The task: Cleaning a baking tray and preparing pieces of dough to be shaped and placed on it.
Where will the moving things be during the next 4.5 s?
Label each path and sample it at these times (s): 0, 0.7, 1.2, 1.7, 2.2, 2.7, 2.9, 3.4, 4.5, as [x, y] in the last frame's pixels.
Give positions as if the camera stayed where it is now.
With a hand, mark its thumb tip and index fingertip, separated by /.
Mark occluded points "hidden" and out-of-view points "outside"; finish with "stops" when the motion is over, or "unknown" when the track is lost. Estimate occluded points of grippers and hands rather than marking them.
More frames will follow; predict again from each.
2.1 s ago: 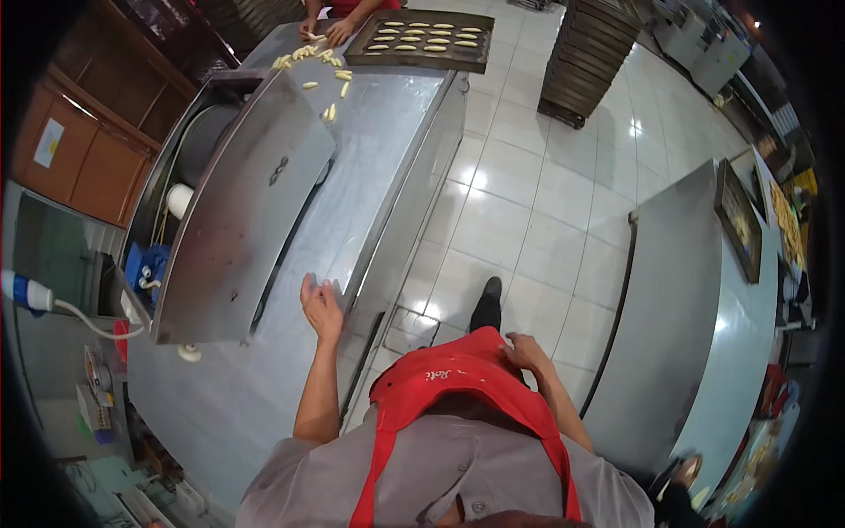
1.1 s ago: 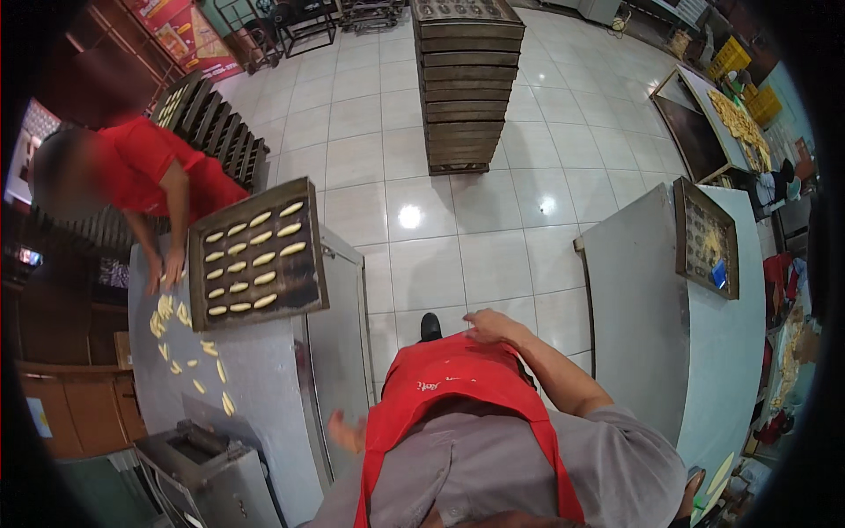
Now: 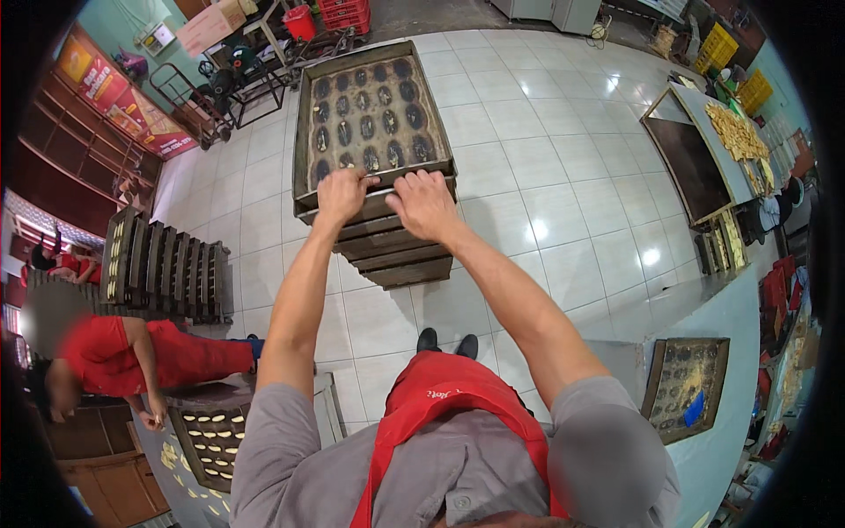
dark baking tray with oval marks: [370, 121] [433, 134] [584, 150] [692, 98] [714, 107] [729, 118] [726, 116] [712, 96] [707, 83]
blue plastic scraper: [695, 409] [695, 409] [695, 409] [748, 206] [752, 104] hidden hidden [764, 109] [744, 119]
left hand: [376, 176]/[361, 177] [352, 188]/[342, 187] [504, 205]/[506, 194] [666, 114]/[640, 98] [706, 135]/[682, 101] [721, 152]/[694, 114] [718, 152]/[693, 115] [706, 140]/[681, 102] [714, 120]/[688, 84]
right hand: [389, 198]/[401, 188] [515, 181]/[511, 169] [632, 238]/[634, 230] [726, 231]/[746, 237] [724, 143]/[726, 138] [730, 109]/[734, 109] [730, 107]/[734, 112] [732, 140]/[733, 146] [721, 151]/[722, 150]

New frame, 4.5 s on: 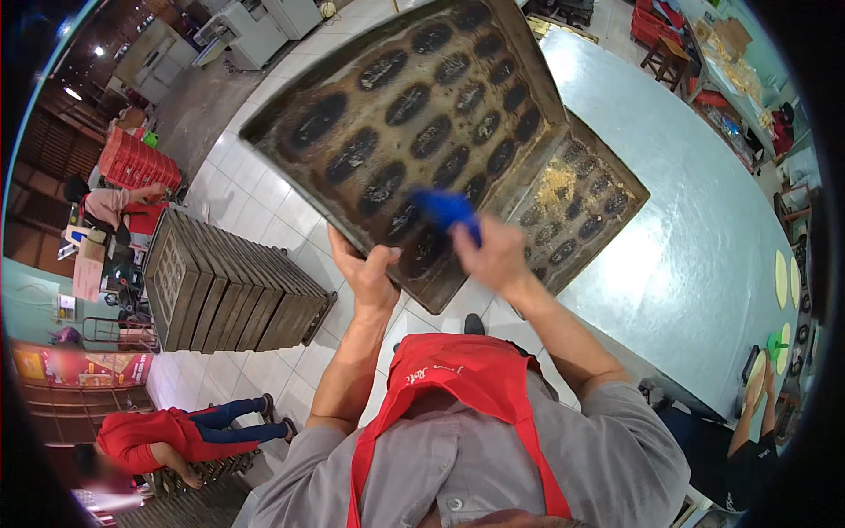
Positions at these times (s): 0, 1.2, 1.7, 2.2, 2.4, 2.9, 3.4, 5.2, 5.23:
dark baking tray with oval marks: [412, 139] [396, 157] [436, 179] [374, 261] [345, 345] [283, 405] [271, 436] [265, 474] [265, 474]
blue plastic scraper: [446, 211] [582, 198] [616, 168] hidden hidden hidden hidden hidden hidden
left hand: [390, 247]/[355, 202] [381, 251]/[352, 214] [408, 288]/[388, 260] [384, 365]/[371, 351] [448, 396]/[438, 388] [474, 449]/[468, 443] [381, 512]/[376, 521] [361, 503]/[362, 503] [365, 501]/[366, 499]
right hand: [448, 243]/[455, 234] [581, 199]/[600, 183] [590, 99]/[571, 104] [470, 150]/[448, 156] [411, 235]/[392, 240] [324, 339]/[314, 335] [291, 353]/[264, 329] [318, 415]/[303, 404] [325, 404]/[310, 395]

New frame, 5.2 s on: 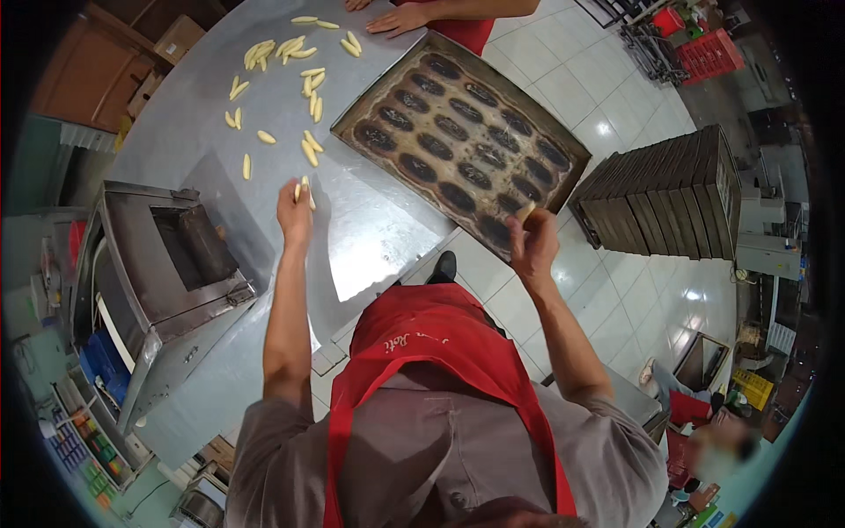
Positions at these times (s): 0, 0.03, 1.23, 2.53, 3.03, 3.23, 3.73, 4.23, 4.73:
small pale dough roll: [526, 211] [512, 215] [518, 226] stops
small pale dough roll: [298, 193] [305, 193] [405, 217] [507, 198] [533, 207] stops
small pale dough roll: [309, 153] [309, 153] [343, 138] [334, 217] [345, 220] [340, 228] [329, 248] [491, 168] [547, 188]
small pale dough roll: [313, 140] [313, 140] hidden [350, 228] [399, 226] [400, 225] [403, 223] [475, 193] [537, 168]
small pale dough roll: [310, 198] [317, 200] [335, 276] stops
left hand: [308, 183]/[305, 181] [311, 189]/[313, 189] [356, 139]/[343, 136] [345, 212]/[341, 210] [347, 228]/[344, 213] [337, 216]/[318, 192] [332, 253]/[324, 238] [490, 166]/[481, 152] [389, 195]/[368, 175]
right hand: [498, 220]/[513, 204] [501, 225]/[513, 209] [430, 223]/[428, 212] [511, 209]/[515, 197] [415, 236]/[414, 216] [390, 242]/[388, 201] [422, 228]/[418, 211] [541, 196]/[548, 182] [541, 180]/[549, 167]

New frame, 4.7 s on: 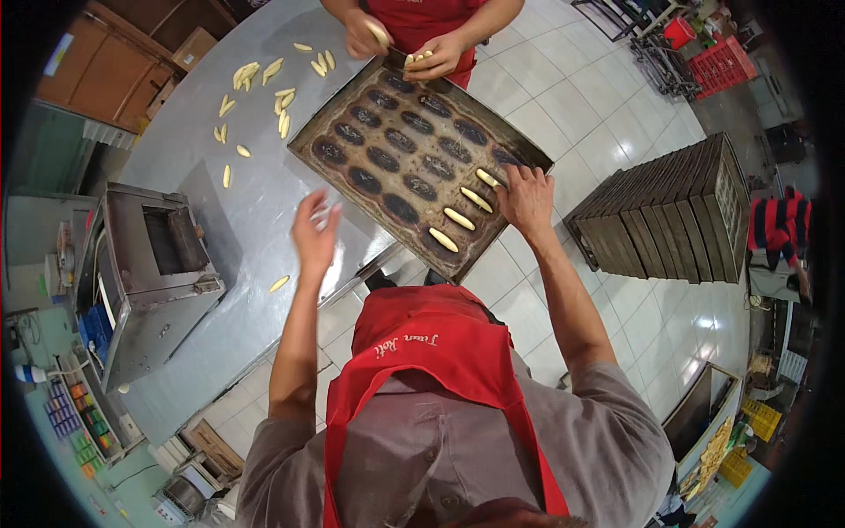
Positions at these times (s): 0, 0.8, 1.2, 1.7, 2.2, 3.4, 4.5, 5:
small pale dough roll: [279, 284] [329, 228] [333, 227] [339, 225] [522, 160] [514, 162] stops
small pale dough roll: [226, 176] [226, 176] [235, 162] [256, 151] [284, 246] hidden hidden [406, 203]
small pale dough roll: [243, 150] [243, 150] [243, 150] [257, 146] [298, 250] hidden [402, 180] [446, 185]
left hand: [340, 209]/[323, 190] [303, 235]/[302, 231] [260, 169]/[247, 169] [275, 160]/[264, 157] [294, 249]/[286, 243] [304, 251]/[277, 234] [412, 189]/[398, 169] [296, 224]/[286, 214]
right hand: [504, 191]/[512, 177] [358, 248]/[354, 231] [317, 222]/[317, 179] [378, 245]/[374, 233] [527, 172]/[531, 152] [326, 257]/[318, 213] [428, 204]/[440, 177] [453, 199]/[461, 184]

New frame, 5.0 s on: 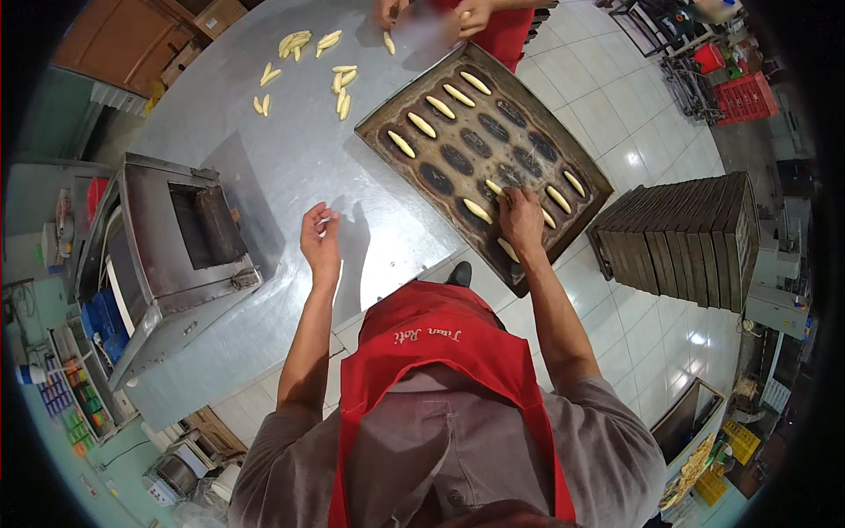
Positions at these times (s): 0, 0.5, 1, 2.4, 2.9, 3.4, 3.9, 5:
small pale dough roll: [345, 107] [350, 97] [377, 235] hidden [536, 158] stops
small pale dough roll: [339, 100] [340, 87] [324, 256] [521, 154] [522, 171] stops
small pale dough roll: [267, 104] [267, 104] [267, 104] [267, 104] [267, 104] [267, 104] [279, 108] [387, 231]
small pale dough roll: [257, 106] [257, 106] [257, 106] [257, 106] [257, 106] [257, 106] [269, 108] [343, 260]
left hand: [338, 213]/[326, 201] [361, 105]/[344, 100] [344, 264]/[337, 246] [520, 164]/[507, 144] [480, 243]/[472, 213] [355, 161]/[338, 143] [284, 108]/[272, 111] [352, 266]/[338, 246]
right hand: [498, 202]/[508, 188] [479, 220]/[495, 198] [400, 243]/[395, 222] [519, 179]/[537, 155] [487, 192]/[492, 183] [508, 224]/[517, 205] [432, 246]/[435, 229] [410, 238]/[404, 217]

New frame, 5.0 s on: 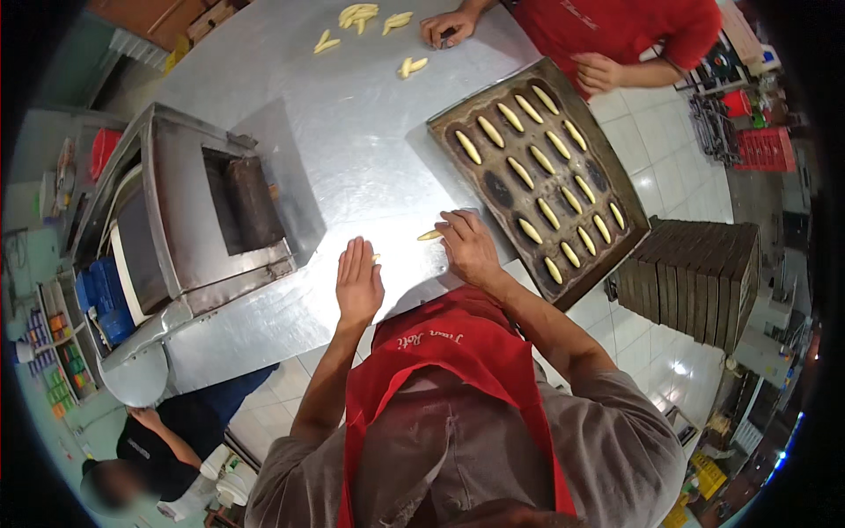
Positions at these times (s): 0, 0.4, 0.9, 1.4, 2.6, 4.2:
dark baking tray with oval marks: [746, 288] [746, 288] [746, 288] [746, 288] [746, 288] [779, 293]
small pale dough roll: [430, 235] [603, 147] [570, 161] [595, 167] [595, 167] hidden
small pale dough roll: [376, 259] [363, 239] [402, 241] [505, 172] [498, 149] hidden
left hand: [377, 263]/[365, 241] [362, 241]/[357, 234] [399, 242]/[391, 232] [491, 180]/[472, 148] [494, 270]/[496, 256] [618, 285]/[619, 278]
right hand: [442, 242]/[439, 220] [597, 162]/[600, 154] [564, 167]/[570, 158] [501, 195]/[516, 178] [566, 309]/[571, 304] [796, 337]/[798, 329]

